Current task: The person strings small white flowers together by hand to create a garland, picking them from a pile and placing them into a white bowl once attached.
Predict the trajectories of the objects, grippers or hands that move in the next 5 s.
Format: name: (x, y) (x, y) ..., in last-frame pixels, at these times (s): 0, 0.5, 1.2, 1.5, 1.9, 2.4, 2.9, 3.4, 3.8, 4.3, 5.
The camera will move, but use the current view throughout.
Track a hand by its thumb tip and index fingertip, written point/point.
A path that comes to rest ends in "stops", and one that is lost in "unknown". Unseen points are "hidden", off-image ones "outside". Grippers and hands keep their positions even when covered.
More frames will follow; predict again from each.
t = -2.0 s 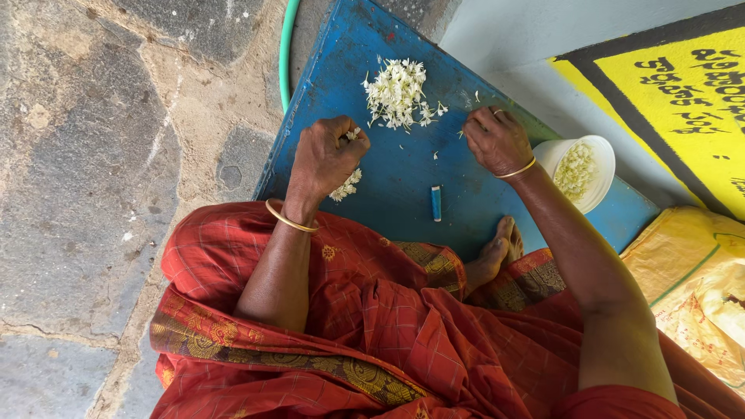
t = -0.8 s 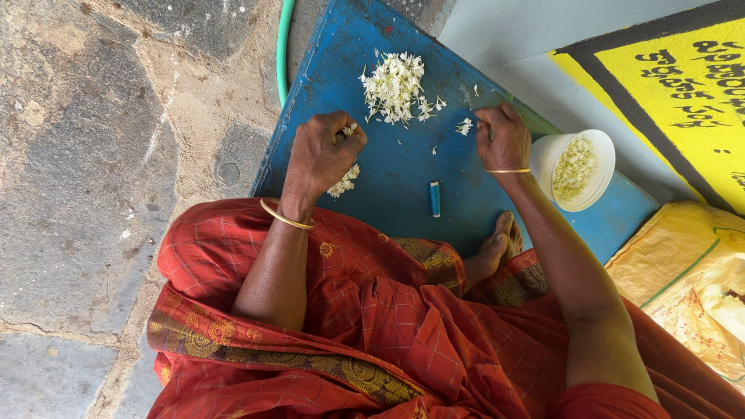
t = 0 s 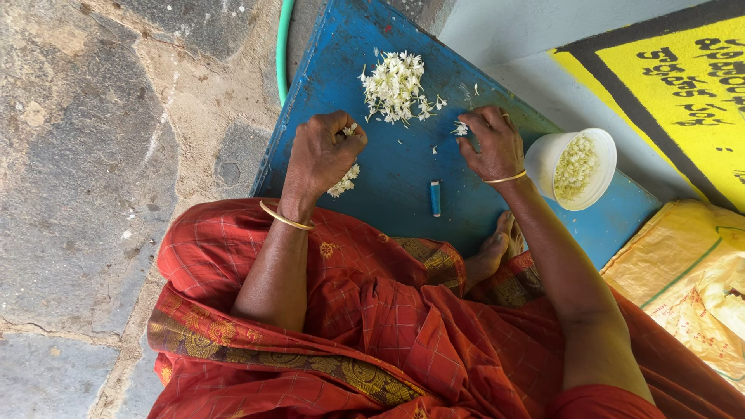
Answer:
white flower garland: (345, 179) (345, 181) (345, 180) (344, 180) (344, 180) (344, 181) (343, 180) (348, 177) (373, 176) stops
small bunch of white flowers: (460, 128) (458, 129) (457, 131) (459, 128) (457, 129) (456, 129) (458, 130) (451, 124) (412, 123) (401, 127) (400, 128)
left hand: (357, 139)/(358, 139) (357, 139)/(357, 138) (358, 138)/(359, 139) (357, 138)/(357, 139) (357, 139)/(357, 140) (357, 138)/(359, 138) (358, 138)/(358, 139) (384, 136)/(378, 135) (402, 130)/(399, 127) (391, 127)/(389, 128) (389, 126)/(387, 125)
right hand: (462, 141)/(464, 118) (465, 131)/(467, 129) (467, 132)/(469, 129) (472, 129)/(473, 126) (468, 129)/(470, 127) (465, 130)/(468, 129) (465, 140)/(463, 126) (460, 124)/(457, 120) (411, 130)/(394, 107) (417, 129)/(407, 120) (423, 124)/(417, 119)

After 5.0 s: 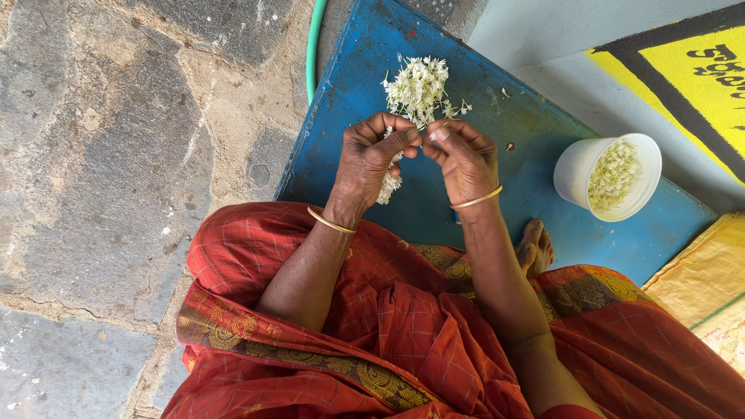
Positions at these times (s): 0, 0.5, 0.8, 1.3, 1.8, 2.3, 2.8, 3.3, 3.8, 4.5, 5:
small bunch of white flowers: (424, 134) (424, 131) (429, 139) (422, 152) (415, 145) (416, 135) (418, 132) (403, 137) stops
left hand: (413, 132)/(411, 131) (417, 135)/(415, 133) (420, 144)/(420, 142) (412, 157)/(413, 149) (407, 145)/(406, 140) (410, 130)/(409, 126) (408, 133)/(411, 129) (399, 130)/(400, 126) stops
right hand: (448, 130)/(442, 125) (431, 143)/(429, 132) (433, 145)/(435, 139) (456, 147)/(457, 136) (458, 116)/(466, 109) (421, 142)/(422, 139) (417, 140)/(422, 135) (441, 147)/(437, 130) (455, 123)/(456, 116) (501, 142)/(492, 133) (479, 132)/(487, 123)

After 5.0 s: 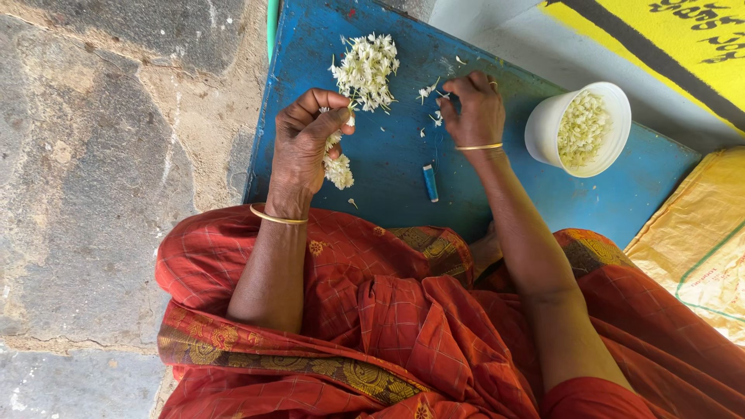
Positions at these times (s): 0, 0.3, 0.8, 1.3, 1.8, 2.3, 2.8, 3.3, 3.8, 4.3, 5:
right hand: (444, 102)/(449, 92) (456, 93)/(456, 93) (460, 100)/(457, 100) (452, 108)/(448, 108) (455, 100)/(452, 100) (464, 107)/(464, 105) (449, 120)/(447, 111) (445, 107)/(446, 105) (435, 120)/(437, 116) (437, 120)/(441, 112) (439, 114)/(446, 110)

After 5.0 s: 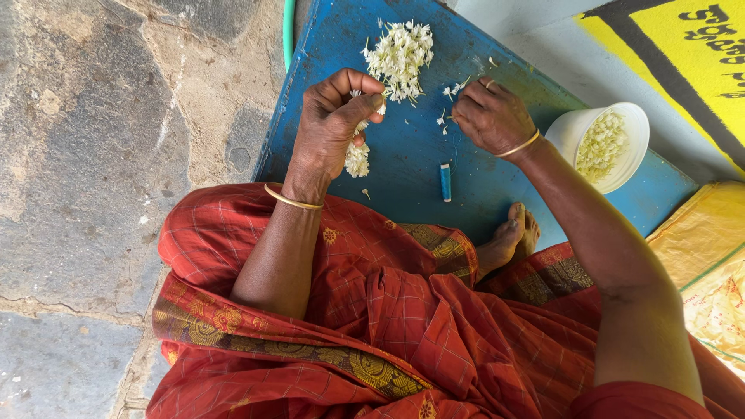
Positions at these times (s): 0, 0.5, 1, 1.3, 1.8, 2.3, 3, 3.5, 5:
right hand: (454, 120)/(462, 117) (474, 84)/(477, 84) (487, 96)/(490, 95) (476, 91)/(477, 89) (473, 86)/(475, 84) (483, 91)/(483, 88) (479, 95)/(477, 91) (467, 91)/(473, 92) (468, 79)/(467, 81)

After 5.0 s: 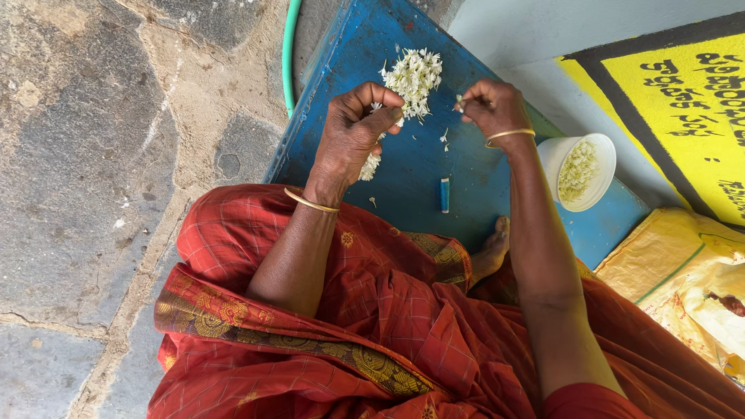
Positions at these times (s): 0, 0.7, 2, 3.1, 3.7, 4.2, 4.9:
right hand: (466, 103)/(465, 104) (492, 84)/(488, 84) (491, 108)/(489, 108) (474, 108)/(476, 104) (462, 110)/(465, 103) (460, 119)/(465, 115) (451, 136)/(451, 135)

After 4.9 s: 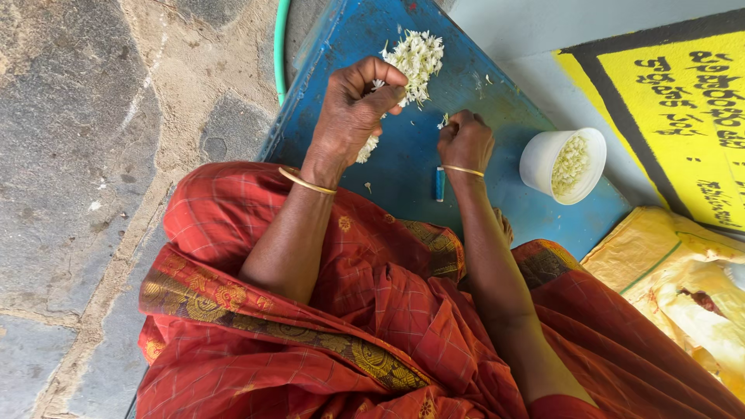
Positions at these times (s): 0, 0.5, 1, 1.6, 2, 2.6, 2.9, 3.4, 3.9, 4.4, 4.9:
white flower garland: (368, 144) (367, 143) (364, 146) (364, 150) (365, 149) (361, 151) (366, 142) (375, 148) (399, 157) (395, 151) (391, 151)
small bunch of white flowers: (403, 100) (401, 100) (399, 108) (412, 110) (407, 116) (412, 116) (428, 106) (407, 153) (441, 123) (457, 117) (458, 119)
left hand: (402, 88)/(402, 85) (398, 87)/(401, 85) (396, 97)/(400, 89) (406, 107)/(407, 102) (407, 102)/(406, 103) (407, 111)/(401, 105) (397, 76)/(402, 97) (388, 83)/(405, 103) (426, 170)/(429, 142) (417, 130)/(416, 130) (416, 116)/(410, 115)
right hand: (453, 125)/(452, 123) (451, 123)/(453, 122) (420, 118)/(423, 116) (414, 107)/(420, 88) (416, 114)/(419, 106) (409, 122)/(416, 108) (435, 109)/(436, 106) (417, 148)/(410, 149) (452, 125)/(447, 122) (467, 121)/(461, 117) (466, 125)/(464, 120)

